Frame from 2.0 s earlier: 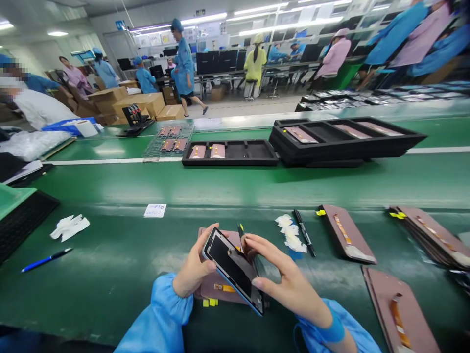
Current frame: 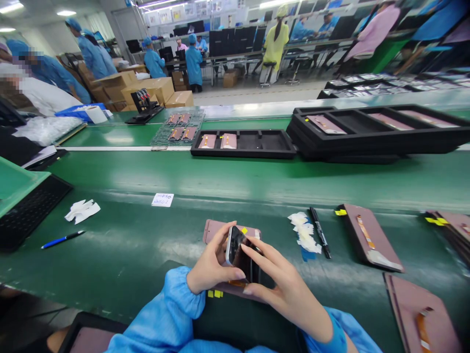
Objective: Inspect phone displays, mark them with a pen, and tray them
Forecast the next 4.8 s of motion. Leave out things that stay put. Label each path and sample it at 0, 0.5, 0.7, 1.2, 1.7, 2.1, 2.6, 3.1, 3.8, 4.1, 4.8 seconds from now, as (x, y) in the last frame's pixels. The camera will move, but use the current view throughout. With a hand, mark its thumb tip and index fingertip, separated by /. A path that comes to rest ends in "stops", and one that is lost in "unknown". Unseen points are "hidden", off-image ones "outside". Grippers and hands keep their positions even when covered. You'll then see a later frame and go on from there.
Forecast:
phone display panel with pink back and yellow tab: (246, 256) (246, 257) (246, 258) (245, 258) (245, 259) (246, 259) (244, 258) (254, 289) (256, 297) (262, 291) (240, 232)
left hand: (245, 280)/(237, 223) (247, 276)/(238, 222) (247, 276)/(238, 222) (247, 281)/(239, 224) (246, 290)/(239, 227) (244, 290)/(238, 227) (242, 286)/(237, 226) (232, 246)/(243, 249) (237, 257)/(250, 258) (241, 255)/(255, 249) (222, 231)/(235, 228)

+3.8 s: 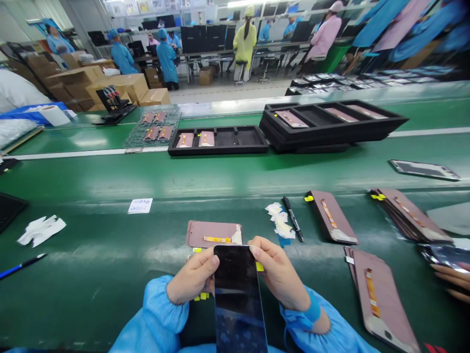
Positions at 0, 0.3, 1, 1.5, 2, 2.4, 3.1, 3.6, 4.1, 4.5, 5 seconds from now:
phone display panel with pink back and yellow tab: (239, 297) (244, 289) (220, 233) (231, 219) (231, 220) (231, 222) (225, 228) (222, 228) (223, 224) (231, 216) (230, 217)
left hand: (218, 259)/(232, 257) (222, 257)/(236, 248) (202, 234)/(215, 229) (226, 261)/(225, 267) (223, 256)/(217, 268) (225, 258)/(216, 268) (212, 244)/(219, 242) (210, 243)/(213, 247) (212, 244)/(217, 247) (225, 256)/(218, 266) (222, 253)/(216, 265)
right hand: (251, 247)/(259, 262) (258, 237)/(260, 253) (240, 255)/(226, 244) (250, 248)/(238, 229) (247, 255)/(239, 225) (247, 257)/(238, 227) (244, 262)/(232, 234) (243, 263)/(230, 237) (245, 254)/(235, 244) (252, 244)/(237, 234) (247, 251)/(236, 234)

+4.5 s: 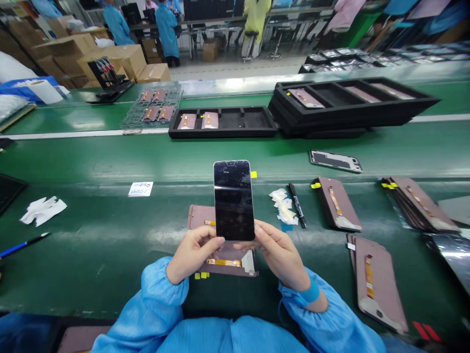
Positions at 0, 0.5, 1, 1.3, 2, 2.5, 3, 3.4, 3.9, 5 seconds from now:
phone display panel with pink back and yellow tab: (234, 200) (233, 201) (232, 199) (232, 200) (232, 198) (229, 203) (212, 226) (212, 226) (219, 233) (205, 219)
left hand: (227, 239)/(218, 248) (224, 236)/(217, 248) (224, 235)/(218, 248) (221, 234)/(216, 246) (222, 233)/(220, 246) (214, 228)/(218, 233) (210, 224)/(213, 218) (211, 225)/(213, 216) (220, 233)/(221, 221) (213, 231)/(204, 214)
right hand: (255, 228)/(239, 219) (249, 235)/(238, 218) (252, 231)/(237, 221) (257, 230)/(236, 221) (250, 234)/(239, 219) (247, 238)/(233, 224) (236, 256)/(219, 245) (234, 259)/(221, 251) (231, 254)/(234, 261) (233, 253)/(231, 251)

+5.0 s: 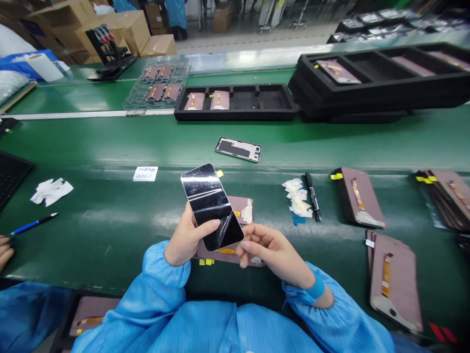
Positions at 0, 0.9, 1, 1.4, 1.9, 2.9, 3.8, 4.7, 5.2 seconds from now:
phone display panel with pink back and yellow tab: (211, 207) (212, 210) (211, 209) (212, 209) (215, 209) (211, 225) (239, 253) (238, 254) (200, 164)
left hand: (219, 220)/(210, 201) (222, 222)/(215, 204) (222, 222)/(214, 203) (221, 222)/(214, 204) (219, 220)/(216, 204) (204, 207)/(212, 195) (230, 229)/(242, 220) (237, 240)/(245, 249) (190, 150)/(199, 150)
right hand: (241, 243)/(238, 240) (240, 236)/(244, 250) (239, 236)/(245, 250) (241, 235)/(247, 249) (245, 235)/(241, 252) (243, 241)/(240, 251) (270, 219)/(267, 238) (271, 218)/(266, 230) (272, 211)/(254, 216)

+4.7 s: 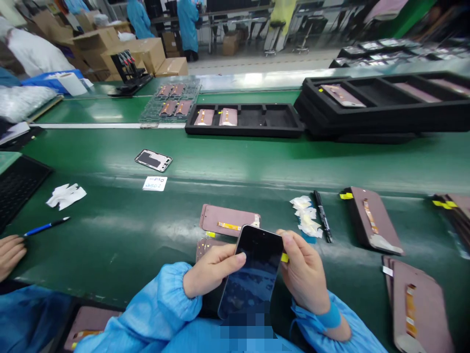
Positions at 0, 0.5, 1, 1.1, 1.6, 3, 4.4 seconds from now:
phone display panel with pink back and yellow tab: (251, 273) (212, 178) (186, 150) (186, 150) (186, 150) (186, 150) hidden
black and silver phone frame: (154, 160) (154, 160) (154, 160) (122, 156) (152, 161) (167, 216) (167, 216)
phone display panel with pink back and yellow tab: (229, 222) (229, 222) (229, 222) (229, 222) (227, 223) (220, 223) (213, 215)
small white backing film: (256, 223) (256, 223) (256, 223) (256, 223) hidden (254, 236) (326, 213)
left hand: (247, 257)/(255, 268) (202, 163)/(210, 163) (158, 148)/(153, 142) (153, 151)/(151, 147) (162, 174)/(161, 151) (231, 229)/(237, 225) (223, 221)/(226, 214)
right hand: (282, 237)/(277, 248) (283, 229)/(264, 233) (253, 240)/(249, 232) (250, 238)/(246, 229) (243, 234)/(240, 219) (261, 231)/(260, 228) (323, 212)/(328, 205)

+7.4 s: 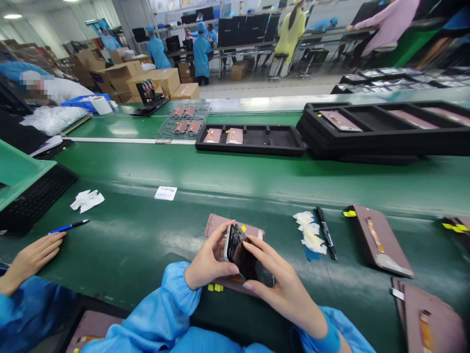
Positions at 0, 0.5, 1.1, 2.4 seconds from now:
phone display panel with pink back and yellow tab: (246, 254) (246, 255) (245, 256) (235, 248)
left hand: (239, 274)/(236, 221) (241, 275)/(237, 223) (244, 275)/(239, 223) (208, 219)/(220, 214)
right hand: (246, 281)/(244, 244) (244, 283)/(243, 244) (245, 283)/(243, 246) (264, 256)/(245, 250)

